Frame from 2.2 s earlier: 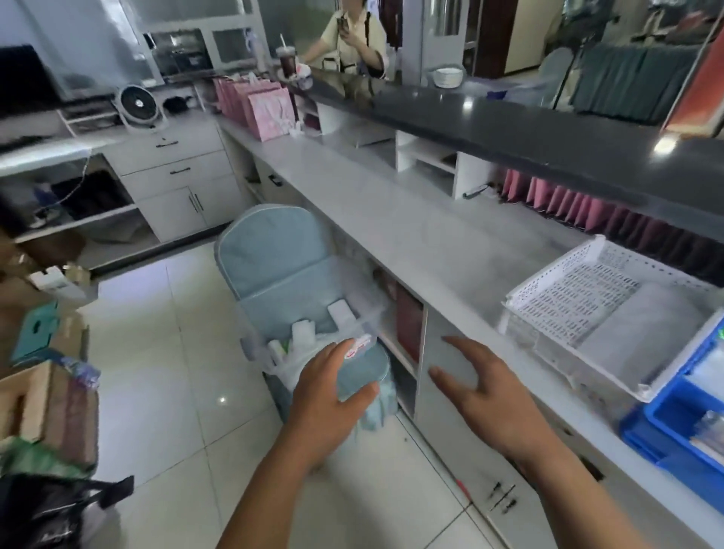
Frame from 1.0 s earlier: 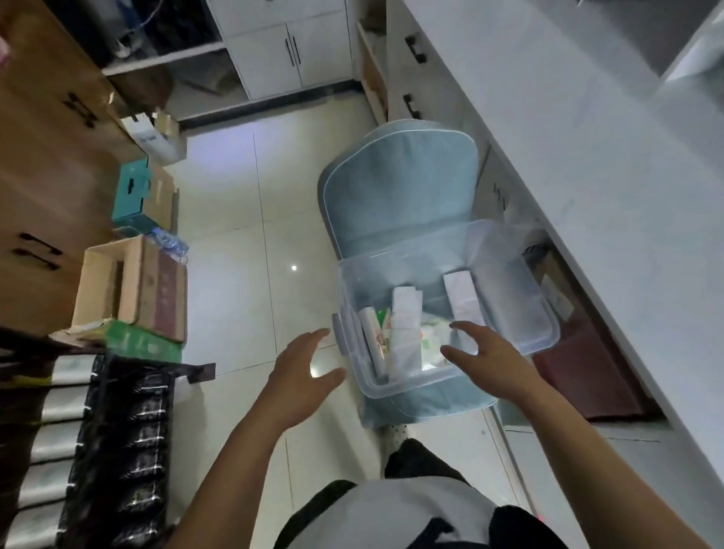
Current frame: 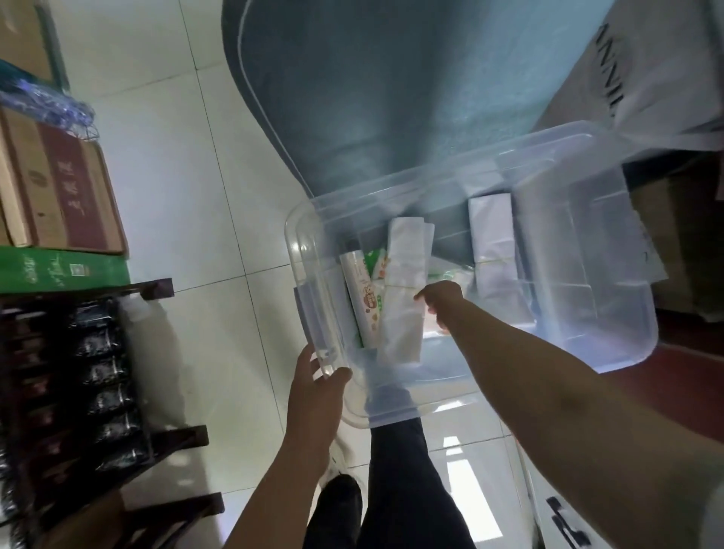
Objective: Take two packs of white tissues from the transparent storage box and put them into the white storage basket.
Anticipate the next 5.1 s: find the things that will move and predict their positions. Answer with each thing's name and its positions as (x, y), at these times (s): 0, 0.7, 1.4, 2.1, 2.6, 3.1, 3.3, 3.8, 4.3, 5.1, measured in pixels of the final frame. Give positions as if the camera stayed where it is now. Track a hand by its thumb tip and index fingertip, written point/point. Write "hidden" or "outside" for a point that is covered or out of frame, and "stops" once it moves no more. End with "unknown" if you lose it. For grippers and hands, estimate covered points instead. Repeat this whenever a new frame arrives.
white tissue pack with rubber band: (405, 290) (410, 295) (623, 409) hidden hidden hidden hidden outside outside outside
left hand: (345, 367)/(320, 338) (334, 348)/(317, 306) (582, 428)/(580, 334) outside unknown
right hand: (416, 304)/(421, 300) (426, 313)/(424, 285) (642, 453)/(682, 381) outside outside unknown

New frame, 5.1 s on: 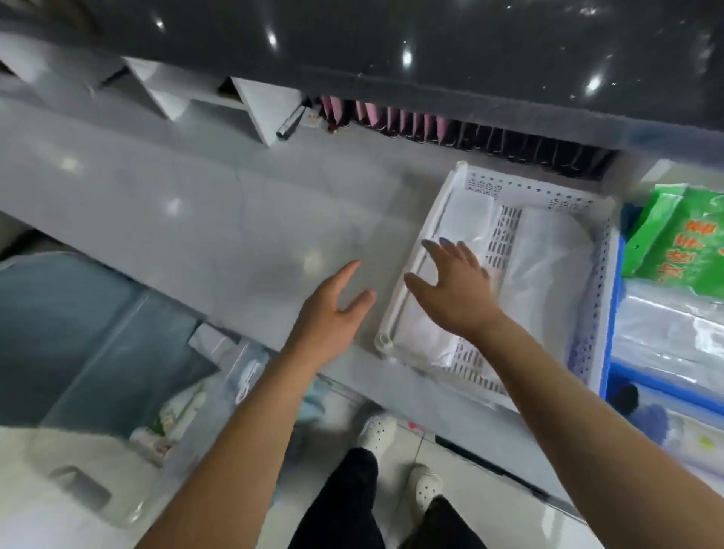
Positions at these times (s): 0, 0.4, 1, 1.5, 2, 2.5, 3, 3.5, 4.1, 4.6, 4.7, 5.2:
white tissue pack with rubber band: (221, 350) (221, 350) (221, 350) (221, 350) (221, 350) (214, 358) (154, 374) (20, 423) (221, 380) (467, 291) (481, 285) (447, 270)
left hand: (370, 293)/(356, 261) (191, 499)/(153, 460) outside/(32, 534) (93, 476)/(76, 468) (172, 441)/(167, 437) (164, 439)/(161, 435) (91, 435)/(92, 428) outside/(12, 464) (128, 447)/(159, 367) (378, 285)/(385, 262) (395, 283)/(401, 260) (405, 276)/(414, 253)
right hand: (404, 273)/(423, 237) (196, 462)/(204, 402) (84, 506)/(111, 452) (136, 406)/(161, 375) (211, 370)/(238, 339) (218, 359)/(220, 351) (151, 376)/(156, 361) (3, 428)/(25, 404) (202, 427)/(261, 340) (472, 314)/(502, 260) (486, 301)/(511, 252) (449, 316)/(467, 254)

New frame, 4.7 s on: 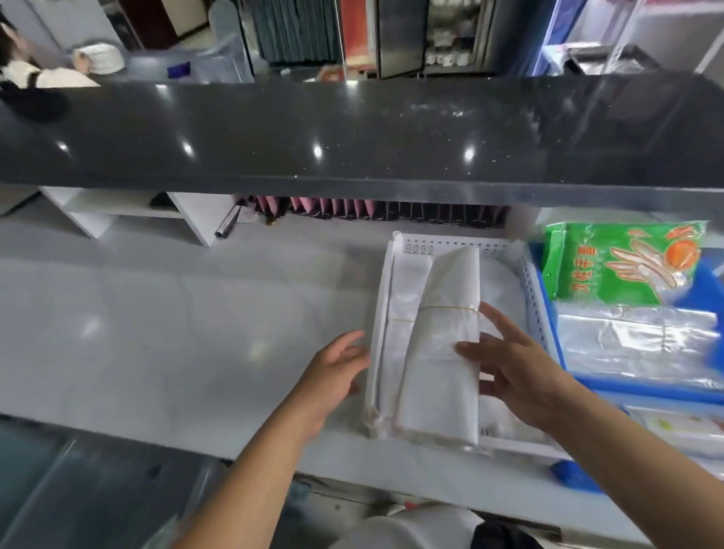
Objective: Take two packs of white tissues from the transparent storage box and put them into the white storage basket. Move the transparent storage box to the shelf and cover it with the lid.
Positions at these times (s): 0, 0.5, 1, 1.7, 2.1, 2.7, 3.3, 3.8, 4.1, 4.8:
white tissue pack with rubber band: (446, 337) (410, 329) stops
transparent storage box: (102, 504) (102, 504) (102, 504) (102, 504) (102, 504) (102, 504) (102, 504) outside outside outside
left hand: (369, 354)/(368, 330) (375, 345)/(376, 320) (375, 350)/(379, 323) (372, 348)/(372, 330) (266, 371)/(257, 341) outside outside outside outside outside
right hand: (456, 351)/(462, 302) (425, 373)/(423, 310) (390, 357)/(396, 318) (390, 417)/(376, 380) (317, 364)/(312, 323) outside outside outside/(121, 513) (100, 526)/(128, 503) outside

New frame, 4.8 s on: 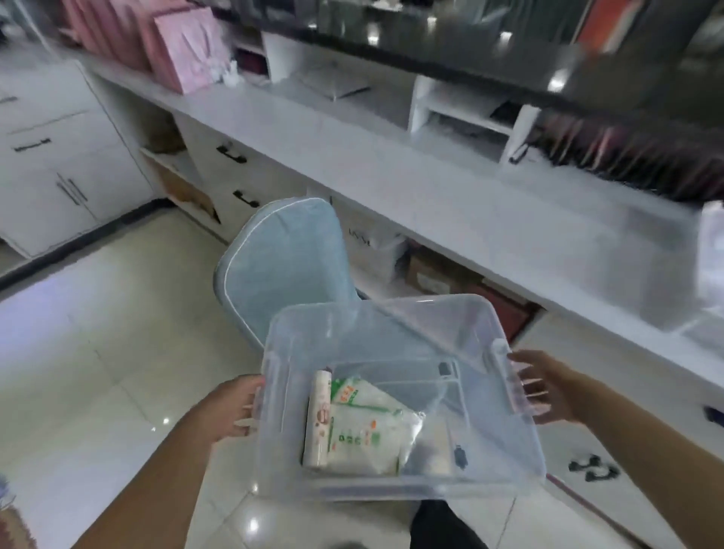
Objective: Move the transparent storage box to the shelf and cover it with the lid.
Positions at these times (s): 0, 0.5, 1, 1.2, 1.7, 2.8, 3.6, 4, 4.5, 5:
transparent storage box: (396, 398) outside outside hidden outside outside outside outside outside outside
left hand: (269, 382)/(270, 394) (538, 416)/(528, 417) outside outside outside outside outside outside outside outside
right hand: (512, 365)/(512, 386) outside unknown

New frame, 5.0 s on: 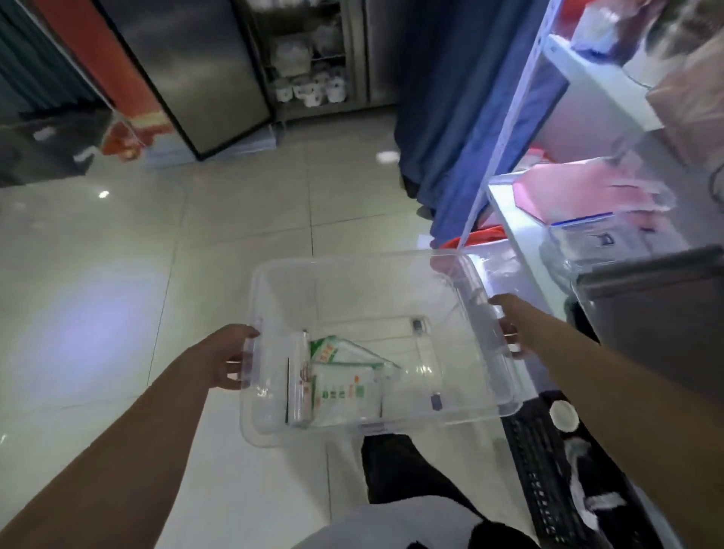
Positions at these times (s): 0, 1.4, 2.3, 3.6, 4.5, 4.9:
transparent storage box: (379, 349) (405, 328) (416, 332) stops
transparent box lid: (503, 277) (503, 277) (503, 277) (475, 305) (428, 336) (423, 335)
left hand: (260, 333)/(259, 342) (396, 277)/(395, 277) (442, 283)/(459, 270) (445, 221)/(455, 207) (429, 297)/(445, 287) (418, 301)/(433, 289)
right hand: (485, 304)/(488, 328) (435, 382)/(428, 398) (432, 370)/(454, 377) (474, 374)/(495, 389) (449, 385)/(466, 388) (443, 387)/(457, 390)

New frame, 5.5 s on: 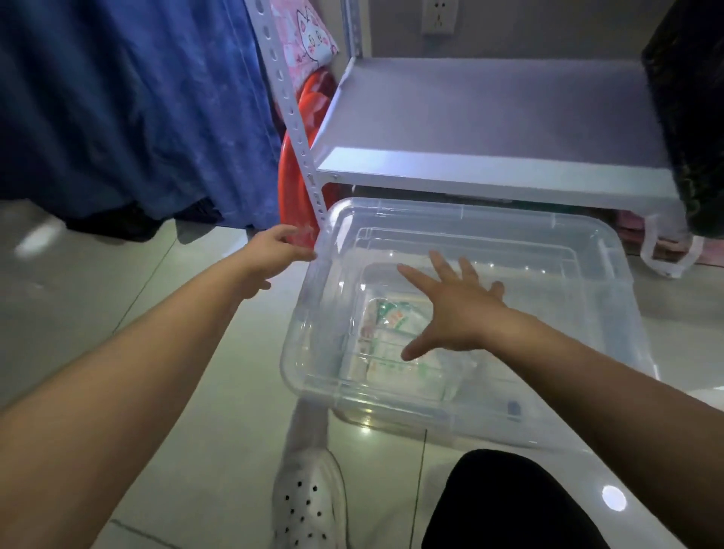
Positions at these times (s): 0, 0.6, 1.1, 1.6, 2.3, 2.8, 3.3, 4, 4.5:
transparent storage box: (464, 334) (464, 334) (464, 334) (464, 334) (464, 334) (464, 334) (456, 330) (486, 297) (571, 181)
transparent box lid: (466, 317) (443, 312) (443, 312) (443, 312) (443, 312) (443, 312) (462, 312) (501, 272) (610, 122)
left hand: (320, 253)/(304, 236) (317, 283)/(321, 285) (316, 281)/(310, 273) (451, 321)/(445, 270) (483, 340)/(480, 289) (481, 340)/(482, 292) (294, 356)/(281, 325) (263, 358)/(274, 306) (232, 253)/(250, 203)
right hand: (398, 354)/(397, 260) (356, 302)/(371, 256) (355, 300)/(370, 254) (483, 285)/(505, 243) (611, 330)/(623, 318) (607, 318)/(632, 301) (631, 429)/(634, 394) outside outside

